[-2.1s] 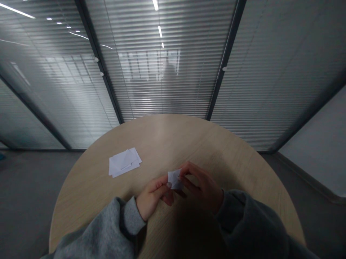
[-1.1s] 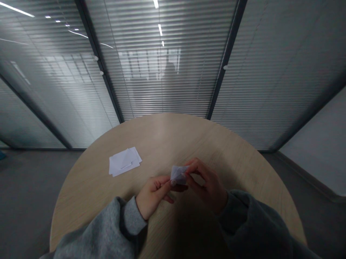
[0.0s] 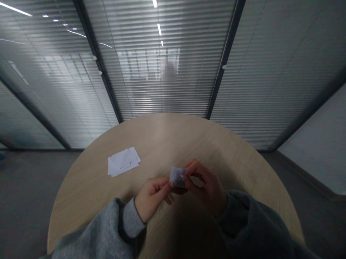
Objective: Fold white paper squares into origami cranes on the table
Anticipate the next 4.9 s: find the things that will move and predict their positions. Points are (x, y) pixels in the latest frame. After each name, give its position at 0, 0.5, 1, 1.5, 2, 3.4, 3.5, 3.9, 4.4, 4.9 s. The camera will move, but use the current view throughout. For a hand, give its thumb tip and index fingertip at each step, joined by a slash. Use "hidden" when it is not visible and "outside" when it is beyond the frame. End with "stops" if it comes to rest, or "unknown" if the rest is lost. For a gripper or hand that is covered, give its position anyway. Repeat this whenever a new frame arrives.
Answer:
folded white origami paper: (178, 178) (177, 180) (174, 176) (175, 176) (177, 174) (172, 182) (173, 182) (173, 183) (176, 186) (175, 185)
left hand: (177, 181)/(185, 190) (179, 184)/(186, 192) (176, 178)/(183, 189) (175, 178)/(183, 189) (177, 180)/(184, 187) (171, 182)/(174, 178) (171, 181)/(173, 177) (172, 180)/(172, 181) (171, 174)/(173, 180) (172, 175)/(174, 178)
right hand: (183, 176)/(187, 179) (182, 178)/(186, 179) (177, 181)/(180, 172) (178, 179)/(184, 179) (181, 175)/(184, 176) (174, 180)/(177, 185) (175, 178)/(179, 183) (176, 180)/(180, 187) (178, 178)/(180, 184) (176, 177)/(181, 183)

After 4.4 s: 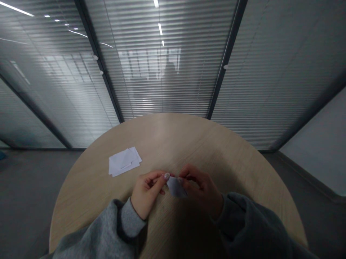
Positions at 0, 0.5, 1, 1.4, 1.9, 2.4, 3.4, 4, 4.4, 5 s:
folded white origami paper: (176, 186) (176, 186) (177, 185) (177, 185) (177, 189) (177, 189) (175, 188) (175, 183) (173, 180) (173, 182)
left hand: (172, 175)/(174, 180) (172, 176)/(175, 178) (172, 176)/(175, 177) (172, 177)/(177, 177) (169, 173)/(176, 186) (173, 177)/(171, 186) (173, 175)/(172, 186) (177, 180)/(174, 182) (175, 179)/(173, 185) (174, 177)/(172, 188)

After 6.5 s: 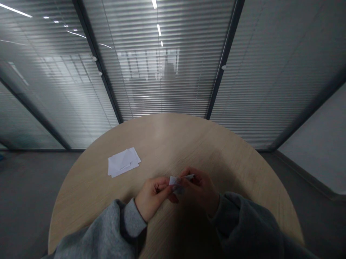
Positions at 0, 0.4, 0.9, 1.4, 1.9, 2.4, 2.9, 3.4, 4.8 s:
folded white origami paper: (177, 184) (176, 182) (175, 175) (176, 175) (175, 174) (175, 173) (176, 178) (177, 180) (174, 178)
left hand: (179, 186)/(179, 194) (176, 181)/(178, 188) (171, 175)/(171, 186) (171, 174)/(172, 186) (172, 175)/(172, 185) (171, 175)/(171, 183) (172, 178)/(173, 184) (173, 182)/(177, 188) (176, 186)/(172, 178)
right hand: (177, 177)/(180, 184) (181, 169)/(176, 179) (182, 171)/(174, 173) (180, 171)/(178, 179) (189, 164)/(181, 175) (176, 178)/(178, 181) (178, 178)/(177, 174) (180, 178)/(179, 178) (178, 178)/(180, 164)

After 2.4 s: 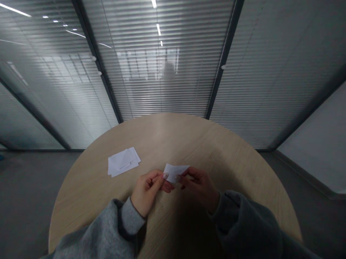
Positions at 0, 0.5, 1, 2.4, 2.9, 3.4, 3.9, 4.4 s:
folded white origami paper: (175, 173) (175, 177) (176, 179) (174, 177) (172, 179) stops
left hand: (170, 174)/(171, 183) (171, 177)/(172, 184) (172, 181)/(176, 187) (176, 185)/(171, 178) (177, 185)/(171, 184) (172, 176)/(171, 180) (168, 171)/(171, 176) (170, 173)/(172, 174)
right hand: (175, 177)/(177, 181) (177, 177)/(176, 174) (180, 178)/(179, 178) (177, 177)/(179, 164) (176, 181)/(178, 159) (174, 182)/(173, 166) (172, 187)/(171, 176) (173, 187)/(172, 173)

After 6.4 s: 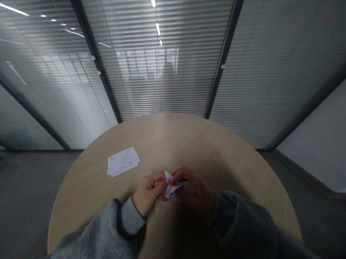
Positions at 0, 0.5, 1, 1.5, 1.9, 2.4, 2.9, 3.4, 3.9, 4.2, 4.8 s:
folded white origami paper: (172, 187) (173, 186) (172, 188) (174, 186) (178, 184) (179, 185) (180, 182) (182, 182) (182, 180) (182, 181) (185, 178)
left hand: (174, 181)/(175, 185) (173, 179)/(176, 186) (173, 179)/(172, 190) (173, 178)/(175, 188) (175, 197)/(183, 184) (178, 195)/(185, 190) (181, 192)/(185, 198) (182, 189)/(185, 197) (178, 185)/(180, 193) (178, 186)/(179, 194) (183, 188)/(187, 195)
right hand: (176, 188)/(172, 186) (175, 183)/(174, 185) (176, 191)/(173, 191) (174, 189)/(169, 184) (177, 183)/(174, 177) (175, 184)/(175, 165) (175, 184)/(175, 168) (177, 181)/(178, 176) (176, 182)/(176, 173) (179, 183)/(176, 175) (180, 176)/(180, 173)

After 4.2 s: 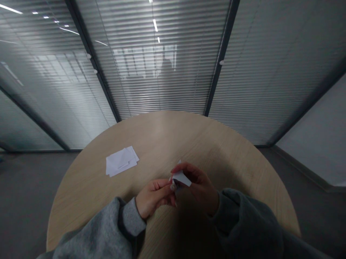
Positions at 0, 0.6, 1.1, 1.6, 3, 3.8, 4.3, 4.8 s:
folded white origami paper: (181, 179) (183, 176) (182, 176) (182, 177) (174, 186) (172, 185) (169, 182) (168, 182)
left hand: (176, 185)/(178, 192) (181, 186)/(186, 193) (175, 178)/(181, 194) (178, 183)/(185, 191) (175, 201)/(176, 172) (178, 193)/(173, 181) (174, 185)/(169, 179) (173, 185)/(168, 181)
right hand: (177, 181)/(174, 173) (178, 174)/(179, 171) (177, 177)/(179, 168) (175, 178)/(177, 169) (174, 190)/(171, 166) (173, 186)/(176, 176) stops

